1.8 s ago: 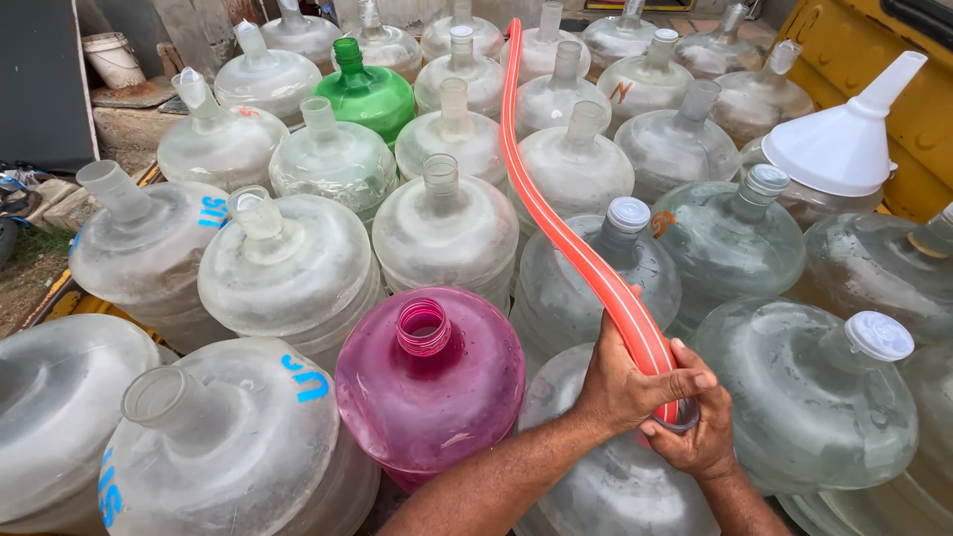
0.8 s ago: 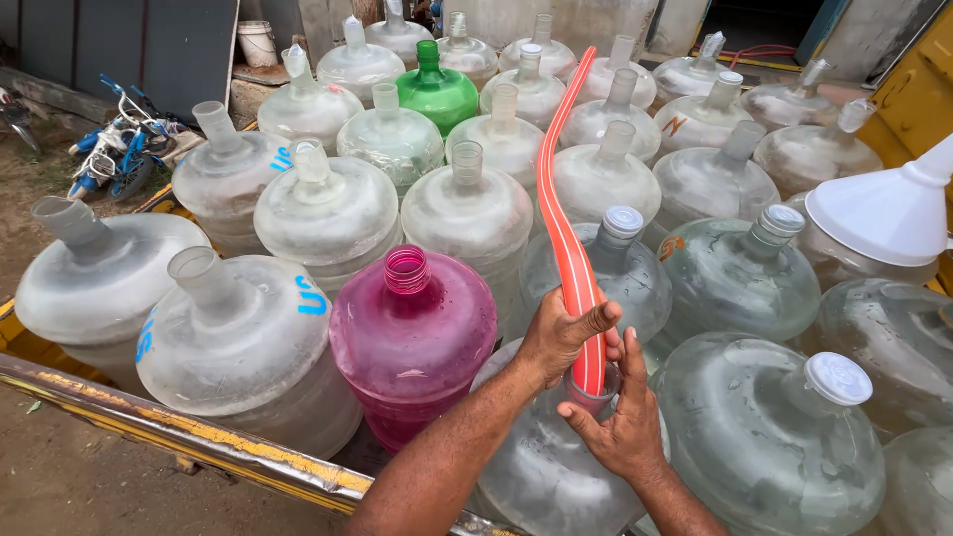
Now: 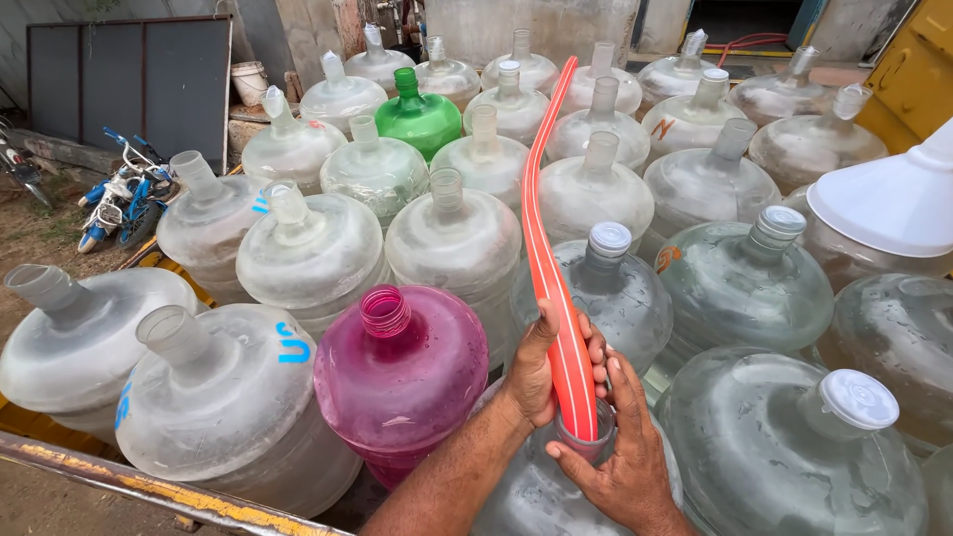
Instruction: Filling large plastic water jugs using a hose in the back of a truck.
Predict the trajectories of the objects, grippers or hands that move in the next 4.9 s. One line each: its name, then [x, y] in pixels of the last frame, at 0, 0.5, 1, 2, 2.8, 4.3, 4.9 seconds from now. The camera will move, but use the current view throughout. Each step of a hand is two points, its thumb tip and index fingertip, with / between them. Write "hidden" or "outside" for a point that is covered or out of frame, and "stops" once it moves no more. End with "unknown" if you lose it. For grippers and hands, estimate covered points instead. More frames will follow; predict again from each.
orange hose with white stripes: [536, 238] [532, 237] [554, 226] [548, 232] [545, 239] [538, 275] [560, 269]
left hand: [535, 304]/[585, 330] [575, 325]/[577, 339] [607, 335]/[592, 337] [603, 319]/[587, 333] [604, 321]/[585, 339] [597, 331]/[576, 350] [640, 335]/[590, 352]
right hand: [548, 449]/[615, 357] [549, 450]/[614, 359] [552, 452]/[615, 363] [674, 432]/[806, 373] [661, 462]/[713, 372] [555, 448]/[606, 363] [548, 457]/[610, 364]

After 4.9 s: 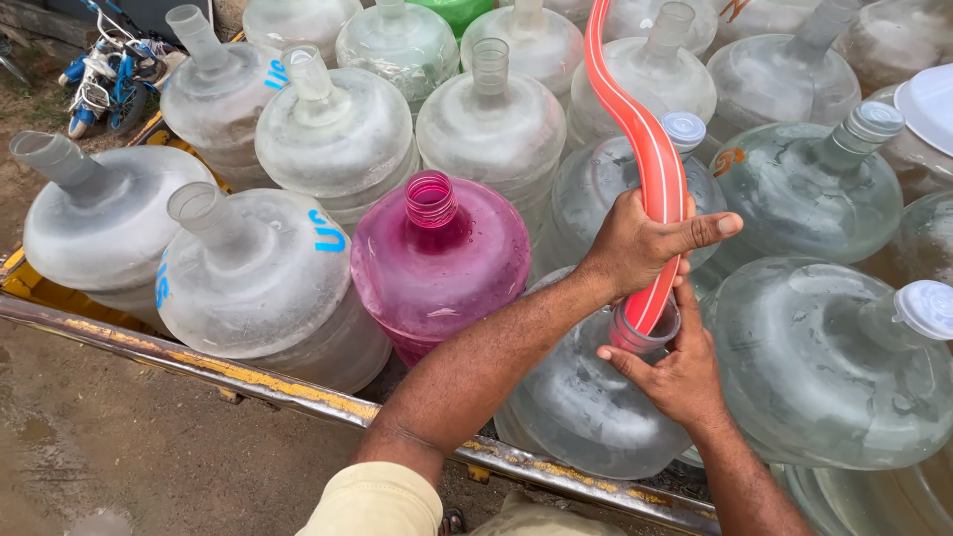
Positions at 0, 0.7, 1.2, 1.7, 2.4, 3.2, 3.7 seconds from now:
orange hose with white stripes: [651, 149] [701, 76] [703, 83] [676, 117] [681, 128] [595, 57] [478, 45]
left hand: [742, 226]/[671, 246] [819, 107]/[739, 151] [814, 109]/[744, 141] [743, 147]/[705, 183] [761, 159]/[703, 197] [650, 59]/[623, 89] [495, 101]/[485, 102]
right hand: [602, 352]/[676, 263] [601, 348]/[634, 288] [602, 346]/[635, 287] [598, 341]/[629, 288] [604, 337]/[634, 290] [615, 351]/[648, 293] [620, 348]/[654, 300]

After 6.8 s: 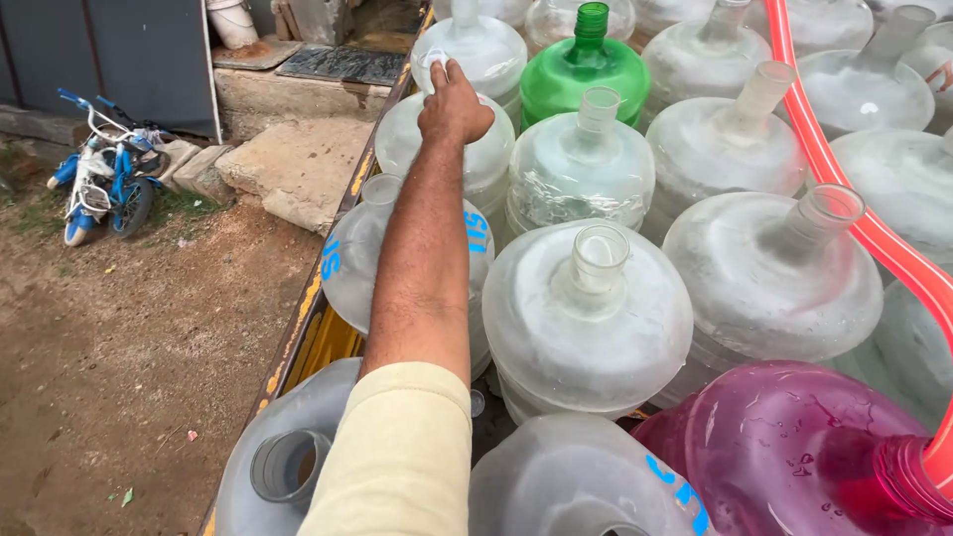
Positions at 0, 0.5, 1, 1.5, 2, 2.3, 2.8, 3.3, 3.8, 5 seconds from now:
orange hose with white stripes: [871, 231] [871, 231] [871, 231] [871, 231] [871, 231] [871, 231] [871, 231] [871, 231] [871, 231] outside
white plastic jug cap: [435, 63] [623, 164] outside outside hidden hidden hidden hidden hidden outside
left hand: [476, 114]/[445, 59] [479, 31]/[462, 19] unknown

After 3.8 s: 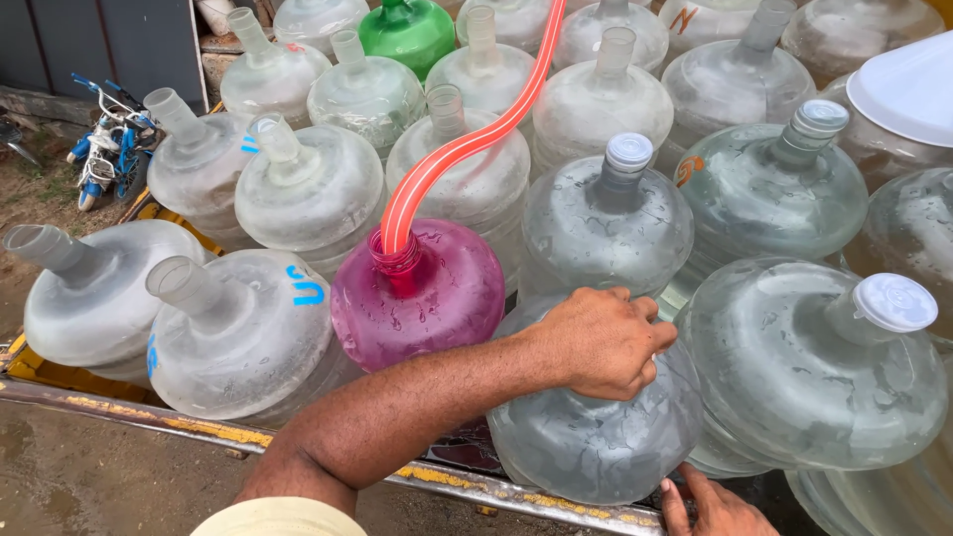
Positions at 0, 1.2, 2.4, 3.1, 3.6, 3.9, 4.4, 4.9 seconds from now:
orange hose with white stripes: [494, 131] [522, 132] [497, 110] [561, 59] [531, 99] [532, 110] [509, 96] [503, 105]
left hand: [644, 366]/[647, 344] [433, 204]/[427, 156] [394, 229]/[406, 180] [396, 236]/[407, 182] [371, 209]/[406, 182] [377, 173]/[402, 219] [332, 146]/[384, 204] [366, 169]/[382, 207]
right hand: [670, 487]/[687, 459] [636, 439]/[650, 423] [497, 123]/[507, 143] [428, 95]/[441, 45] [428, 123]/[457, 80] [457, 116]/[491, 95] [436, 49]/[427, 67] [404, 83]/[422, 72]

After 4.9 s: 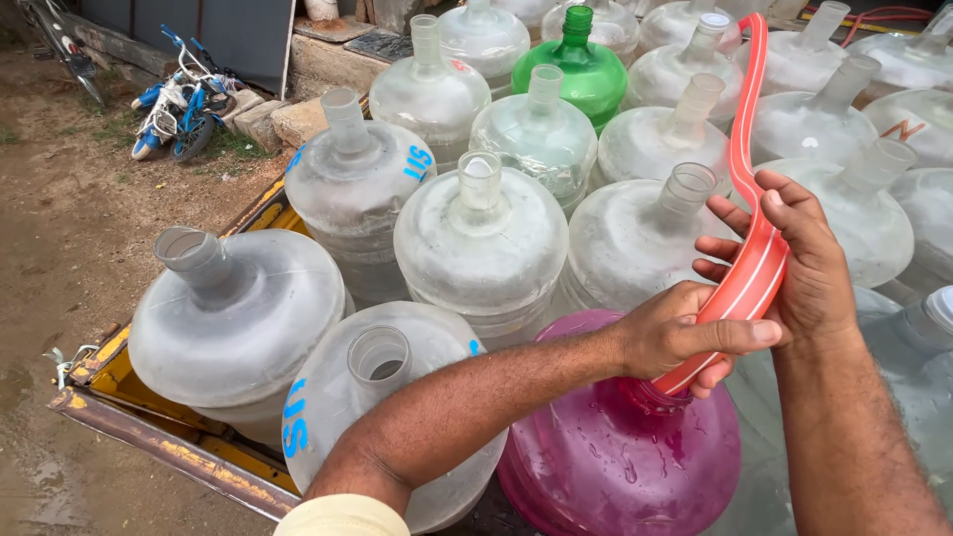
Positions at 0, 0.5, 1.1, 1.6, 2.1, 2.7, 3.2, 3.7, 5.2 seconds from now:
orange hose with white stripes: [759, 208] [771, 222] [764, 221] [764, 226] stops
left hand: [773, 318]/[726, 351] [776, 350]/[731, 361] [774, 349]/[727, 361] [776, 349]/[735, 357] [777, 354]/[743, 358] stops
right hand: [780, 196]/[768, 177] [773, 206]/[765, 189] [766, 209]/[757, 196] [766, 209]/[757, 196] [767, 218]/[759, 203] stops

